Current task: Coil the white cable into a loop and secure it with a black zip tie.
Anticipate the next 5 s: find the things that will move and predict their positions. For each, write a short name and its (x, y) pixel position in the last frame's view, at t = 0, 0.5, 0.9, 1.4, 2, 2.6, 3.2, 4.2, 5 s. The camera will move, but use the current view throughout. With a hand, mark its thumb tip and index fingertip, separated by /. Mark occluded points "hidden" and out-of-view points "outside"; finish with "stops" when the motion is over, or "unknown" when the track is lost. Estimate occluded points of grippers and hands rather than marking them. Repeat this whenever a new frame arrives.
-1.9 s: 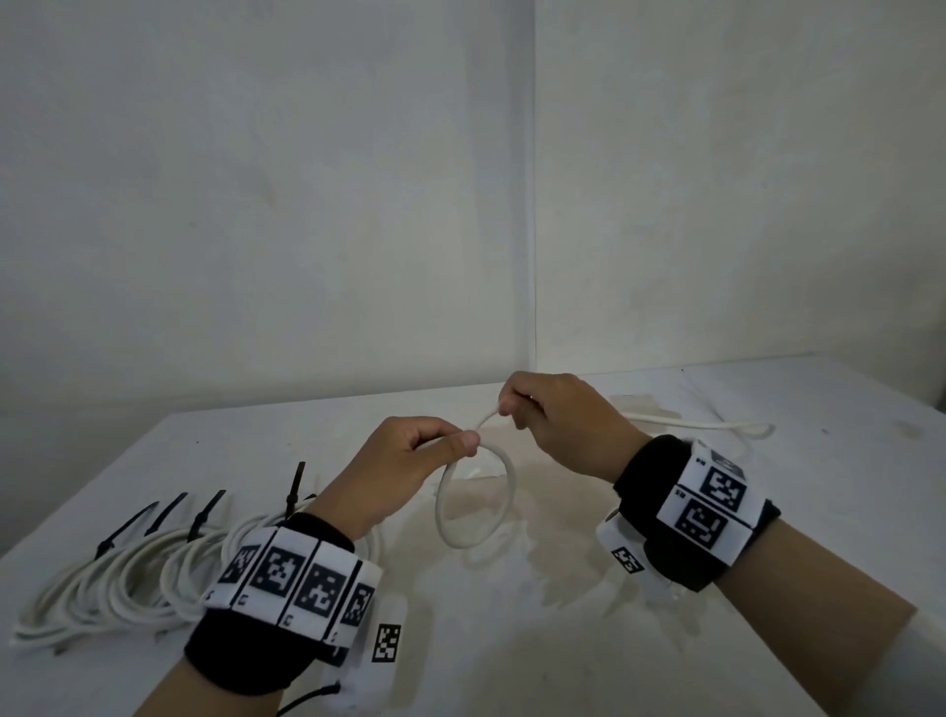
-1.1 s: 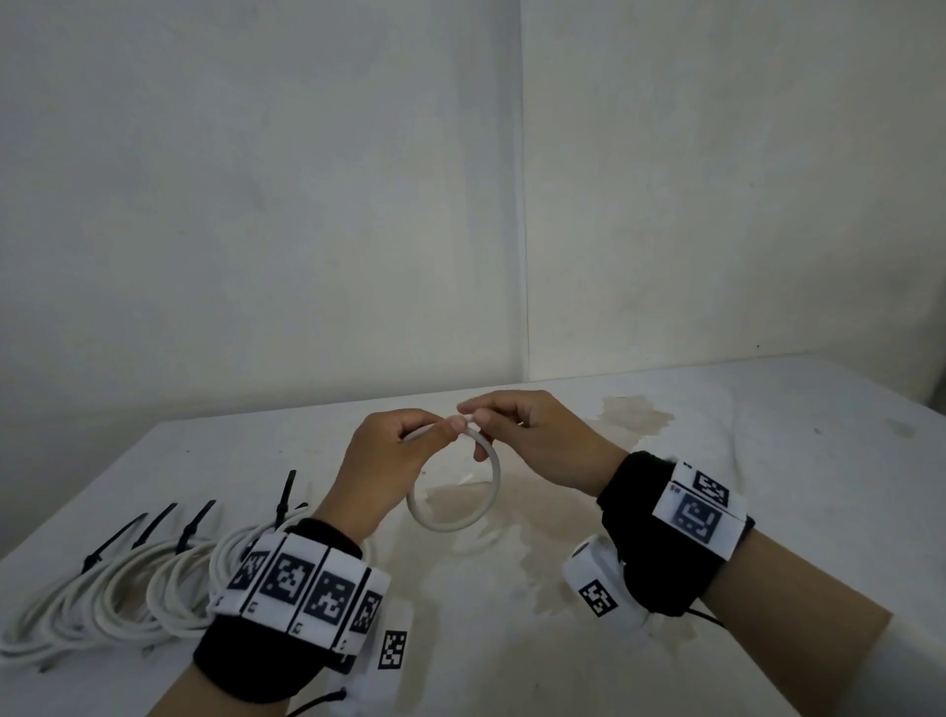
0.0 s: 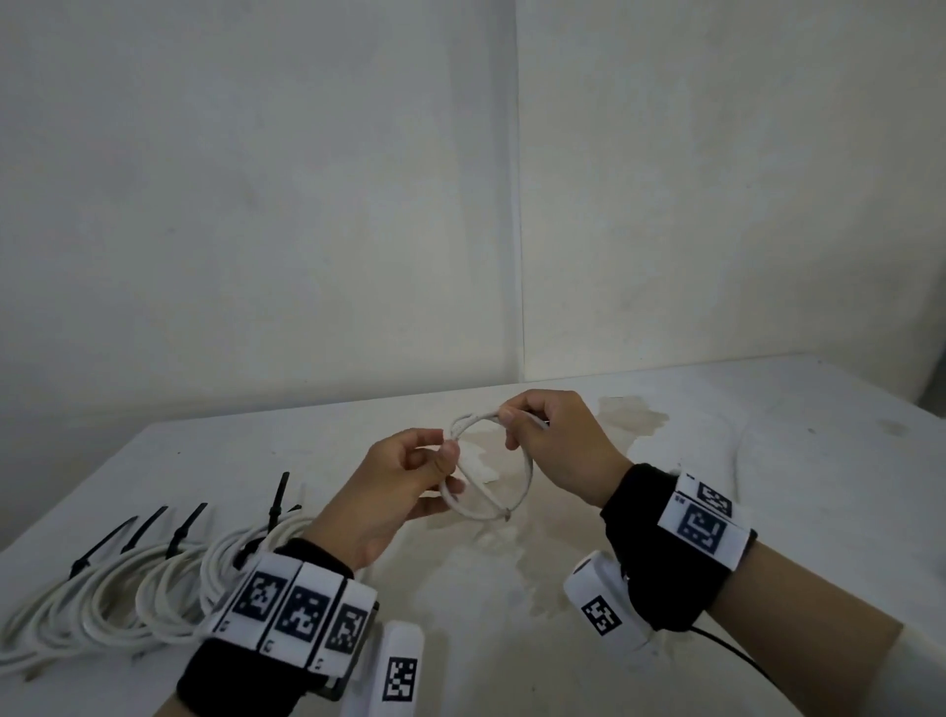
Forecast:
white cable: (488, 466) (472, 458) (481, 448) (470, 460) (403, 421) (375, 423) (417, 484) (453, 463) (481, 435)
left hand: (455, 437)/(464, 442) (448, 428)/(433, 449) (440, 423)/(458, 450) (430, 420)/(445, 460) (345, 395)/(355, 424) (312, 401)/(310, 425) (415, 433)/(425, 458) (421, 403)/(425, 445) (446, 387)/(443, 421)
right hand: (500, 405)/(499, 433) (493, 409)/(495, 438) (509, 396)/(509, 420) (512, 400)/(514, 423) (552, 413)/(551, 416) (559, 433)/(559, 436) (413, 456)/(414, 455) (464, 417)/(443, 420) (509, 372)/(490, 398)

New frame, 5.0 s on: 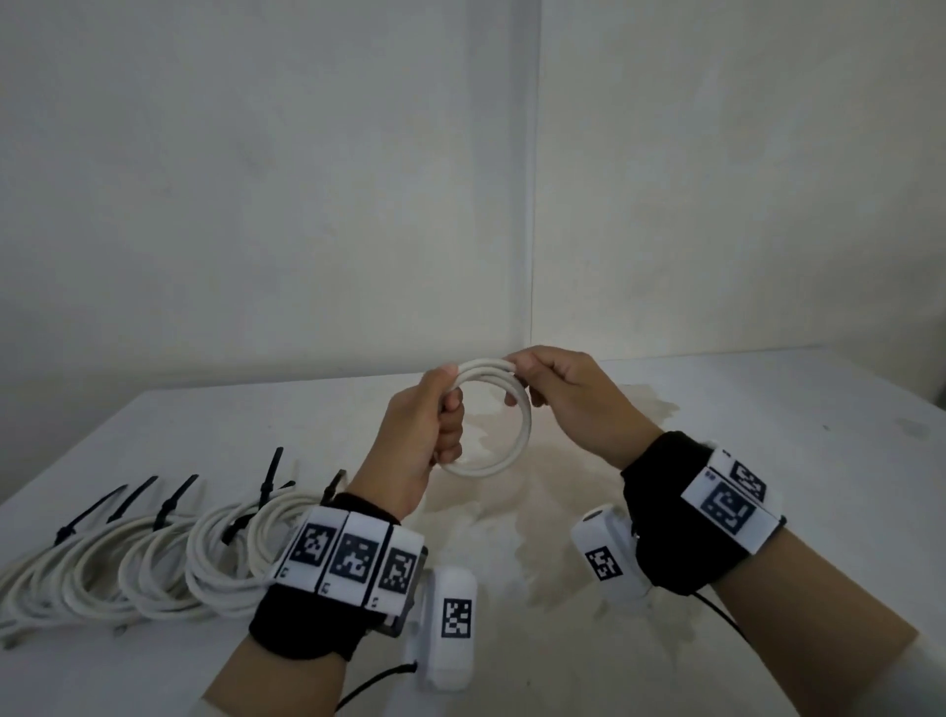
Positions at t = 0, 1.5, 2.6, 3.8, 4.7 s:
white cable: (485, 418) (448, 383) (508, 436) (499, 414) (500, 401)
left hand: (450, 365)/(445, 402) (415, 330)/(434, 367) (466, 361)/(487, 419) (448, 357)/(474, 406) (440, 361)/(479, 394)
right hand: (518, 352)/(497, 379) (480, 444)/(478, 454) (556, 361)/(555, 368) (512, 447)/(511, 419) (531, 365)/(519, 378)

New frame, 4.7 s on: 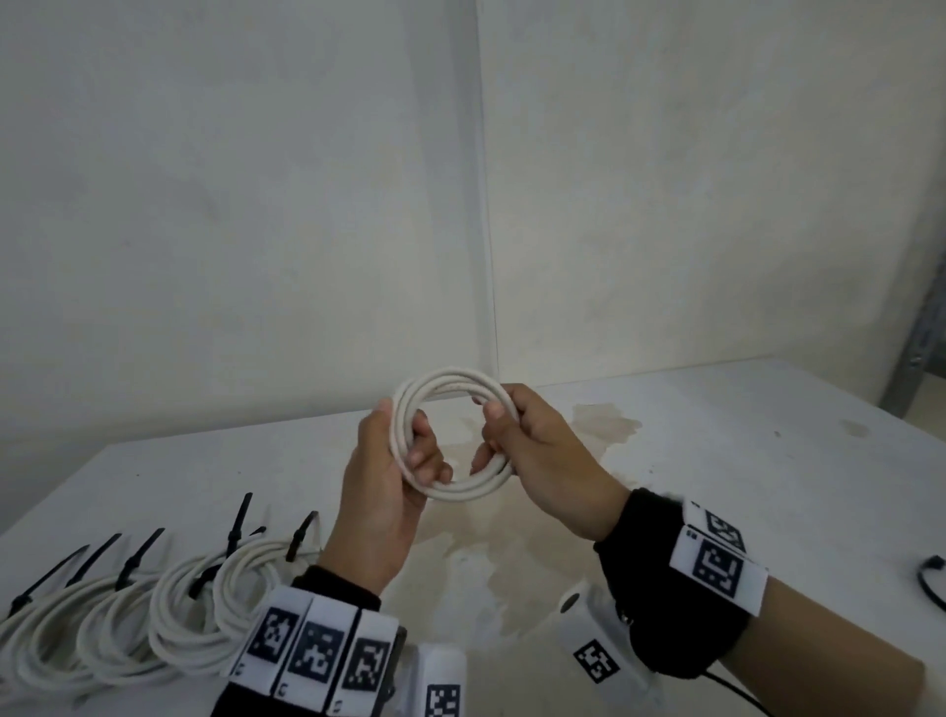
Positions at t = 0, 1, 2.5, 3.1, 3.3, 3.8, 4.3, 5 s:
white cable: (454, 435) (496, 459) (627, 525) (702, 524) (706, 521) (652, 510) (524, 500) (482, 504)
black zip tie: (931, 585) (931, 585) (931, 585) (931, 585) outside (845, 534) (616, 460) (499, 507)
left hand: (395, 400)/(432, 429) (449, 407)/(461, 455) (605, 457)/(590, 500) (675, 461)/(667, 497) (678, 459)/(673, 496) (622, 451)/(624, 490) (485, 452)/(494, 487) (451, 460)/(476, 448)
right hand: (482, 398)/(471, 412) (521, 394)/(510, 433) (634, 439)/(630, 485) (895, 567)/(918, 565) (938, 594)/outside (808, 513)/(784, 507) (613, 438)/(587, 423) (480, 483)/(520, 494)

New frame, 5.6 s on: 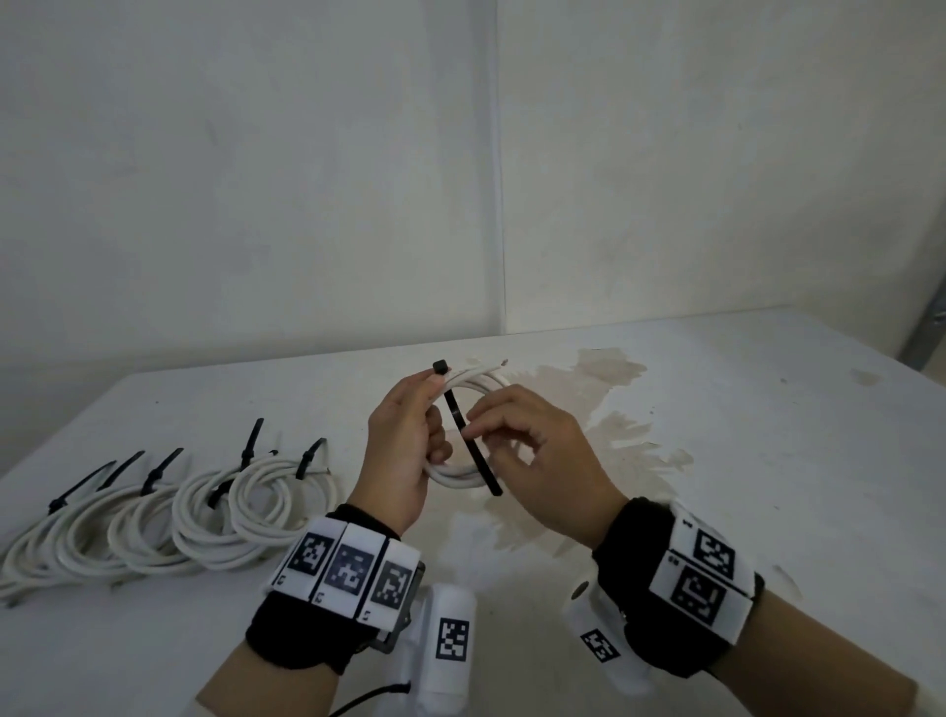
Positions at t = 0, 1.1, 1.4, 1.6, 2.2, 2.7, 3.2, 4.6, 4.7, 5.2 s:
white cable: (466, 427) (484, 443) (486, 444) (490, 443) (481, 433) (482, 450) (506, 473) (460, 441) (443, 454) (351, 472)
black zip tie: (467, 430) (473, 407) (475, 408) (480, 408) (466, 397) (469, 401) (509, 379) (462, 360) (440, 375) (348, 416)
left hand: (439, 379)/(453, 375) (449, 377)/(464, 401) (451, 374)/(469, 395) (456, 374)/(476, 395) (447, 368)/(472, 376) (461, 381)/(475, 387) (497, 406)/(509, 420) (418, 400)/(436, 395) (401, 425)/(413, 408) (317, 438)/(324, 435)
right hand: (489, 433)/(458, 431) (475, 399)/(470, 424) (475, 402)/(472, 428) (480, 402)/(481, 431) (476, 400)/(471, 423) (493, 357)/(490, 371) (514, 314)/(514, 331) (473, 368)/(457, 404) (458, 378)/(438, 412) (370, 430)/(374, 414)

